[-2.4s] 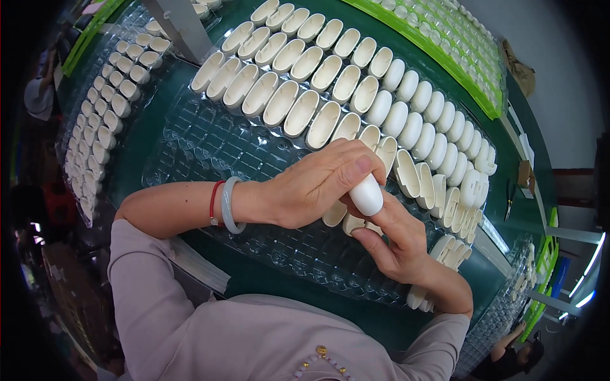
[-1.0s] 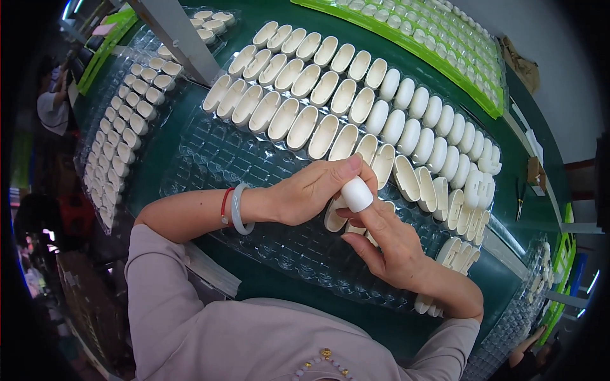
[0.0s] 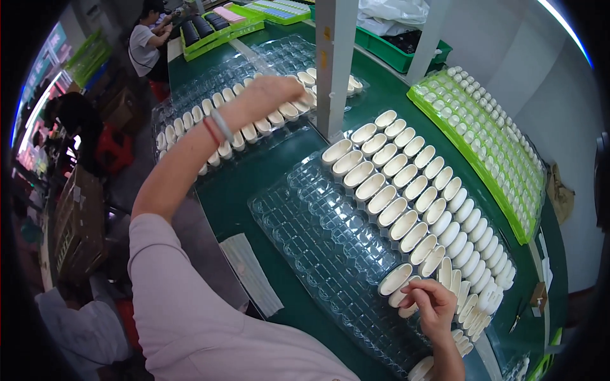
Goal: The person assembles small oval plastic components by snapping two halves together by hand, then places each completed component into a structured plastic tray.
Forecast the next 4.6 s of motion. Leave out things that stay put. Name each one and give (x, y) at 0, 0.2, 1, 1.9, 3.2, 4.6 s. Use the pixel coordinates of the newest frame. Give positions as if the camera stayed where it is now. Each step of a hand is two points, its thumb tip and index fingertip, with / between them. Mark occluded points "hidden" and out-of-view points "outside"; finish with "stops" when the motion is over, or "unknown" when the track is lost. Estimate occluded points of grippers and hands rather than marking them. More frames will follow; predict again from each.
white oval plastic shell: (305, 96) (261, 77) hidden hidden hidden hidden
white oval plastic shell: (420, 370) (420, 370) (420, 370) (414, 276) (410, 289) (416, 289)
left hand: (293, 104)/(301, 102) (256, 75)/(259, 74) (236, 116)/(241, 111) (415, 294)/(437, 268) (408, 292)/(432, 275) (426, 269)/(431, 286)
right hand: (415, 291)/(408, 285) (412, 296)/(405, 290) outside/(431, 376) (428, 292)/(446, 274) (413, 298)/(434, 285) (412, 300)/(431, 269)

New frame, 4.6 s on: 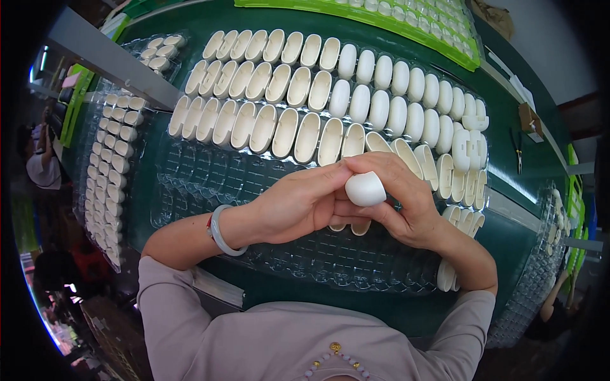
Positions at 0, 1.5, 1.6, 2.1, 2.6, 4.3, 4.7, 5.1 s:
white oval plastic shell: (365, 189) (383, 194) (382, 196) (382, 200) (380, 207) (373, 210) (363, 203) (363, 203)
left hand: (345, 167)/(375, 180) (367, 203)/(379, 171) (369, 207)/(379, 173) (369, 214)/(381, 182) (364, 225)/(367, 212) (365, 237)/(381, 195) (363, 233)/(372, 187) (367, 225)/(367, 193)
right hand: (358, 212)/(350, 165) (368, 215)/(357, 171) (367, 216)/(354, 178) (374, 219)/(353, 168) (372, 230)/(348, 166) (365, 205)/(345, 190) (377, 193)/(355, 172) (355, 223)/(346, 180)

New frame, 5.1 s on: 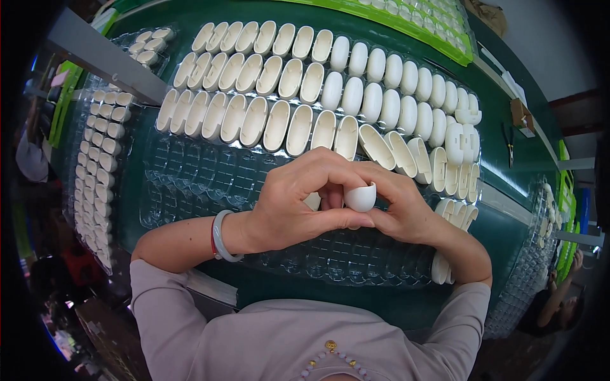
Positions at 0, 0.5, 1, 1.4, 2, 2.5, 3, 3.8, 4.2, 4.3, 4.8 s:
white oval plastic shell: (360, 197) (361, 196) (363, 198) (361, 201) (352, 199) (473, 123) (537, 258) (542, 249) (542, 249) (542, 249) hidden
white oval plastic shell: (440, 268) (440, 268) (440, 268) (440, 268) (440, 268) (440, 268) (440, 268) (440, 268) (453, 252) (419, 233) (343, 156)
left hand: (363, 219)/(363, 186) (361, 218)/(356, 185) (359, 218)/(359, 191) (357, 224)/(361, 197) (360, 220)/(360, 193) (324, 155)/(341, 154) (331, 197)/(339, 193) (333, 196)/(341, 189) (345, 234)/(362, 180) (350, 255)/(374, 174) (347, 182)/(352, 135)
right hand: (350, 218)/(340, 173) (348, 223)/(341, 184) (352, 215)/(344, 176) (353, 208)/(341, 177) (351, 229)/(335, 197) (465, 159)/(459, 125) (534, 255)/(539, 257) (464, 251)/(478, 244) (437, 269)/(450, 262) (415, 254)/(425, 243) (353, 171)/(353, 137)

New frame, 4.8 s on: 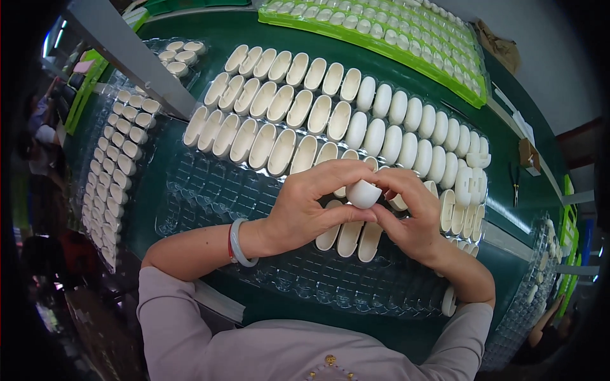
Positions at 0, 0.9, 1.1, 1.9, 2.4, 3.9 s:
white oval plastic shell: (363, 192) (361, 193) (362, 195) (360, 201) (362, 200) (368, 204)
left hand: (364, 216)/(374, 174) (367, 220)/(370, 181) (368, 222)/(370, 183) (350, 184)/(367, 191) (352, 186)/(368, 190) (352, 179)/(374, 184)
right hand: (370, 207)/(375, 176) (363, 214)/(374, 183) (362, 217)/(373, 184) (362, 216)/(369, 188) (362, 216)/(369, 187) (361, 223)/(375, 190)

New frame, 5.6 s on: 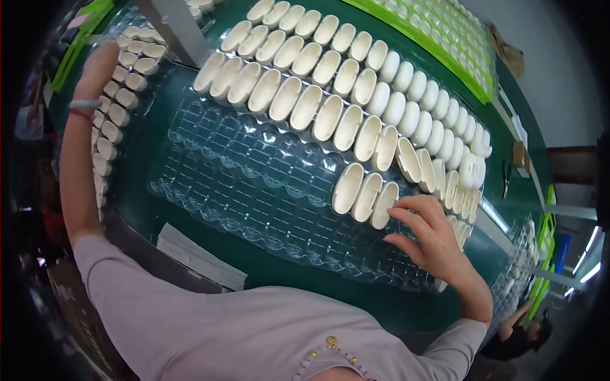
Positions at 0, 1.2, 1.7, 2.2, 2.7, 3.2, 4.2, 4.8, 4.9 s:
white oval plastic shell: (384, 205) (382, 196) (383, 192) (387, 190) (388, 192) (387, 193) (146, 47) hidden hidden
left hand: (115, 60)/(115, 60) (368, 217)/(388, 178) (375, 220)/(393, 173) (370, 198)/(398, 174) (382, 213)/(396, 174) (376, 215)/(394, 179) (139, 61)/(138, 62) (143, 29)/(143, 29) (144, 26)/(146, 23)
right hand: (393, 237)/(391, 213) (380, 212)/(384, 187) (382, 210)/(385, 182) (391, 197)/(383, 169) (389, 198)/(368, 176) (391, 203)/(377, 170) (395, 206)/(384, 190) (385, 219)/(373, 205) (380, 216)/(371, 200)

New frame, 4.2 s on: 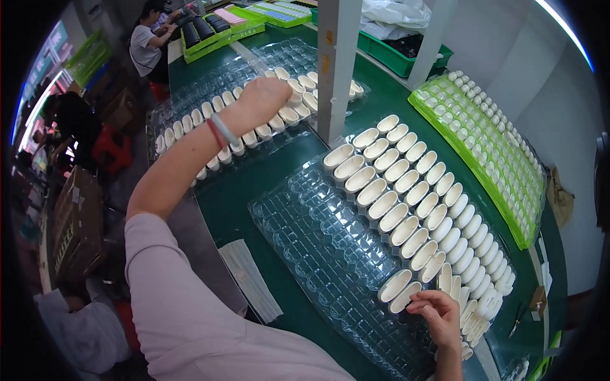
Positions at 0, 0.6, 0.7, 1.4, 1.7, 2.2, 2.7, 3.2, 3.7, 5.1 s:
white oval plastic shell: (405, 297) (405, 297) (405, 297) (432, 302) (425, 298) (424, 294) (425, 292) (430, 292) (426, 296) (432, 294)
left hand: (283, 101)/(281, 100) (282, 69)/(282, 69) (283, 67)/(285, 65) (360, 283)/(398, 255) (397, 309)/(426, 286) (396, 300)/(421, 285) (400, 303)/(425, 283) (404, 313)/(434, 285) (408, 315)/(431, 290) (413, 302)/(434, 285)
right hand: (422, 309)/(418, 294) (411, 316)/(407, 302) (409, 312)/(407, 297) (418, 315)/(421, 304) (411, 314)/(415, 300) (409, 309)/(427, 289) (411, 306)/(427, 284) (440, 289)/(422, 277) (430, 293)/(407, 286) (413, 308)/(417, 287)

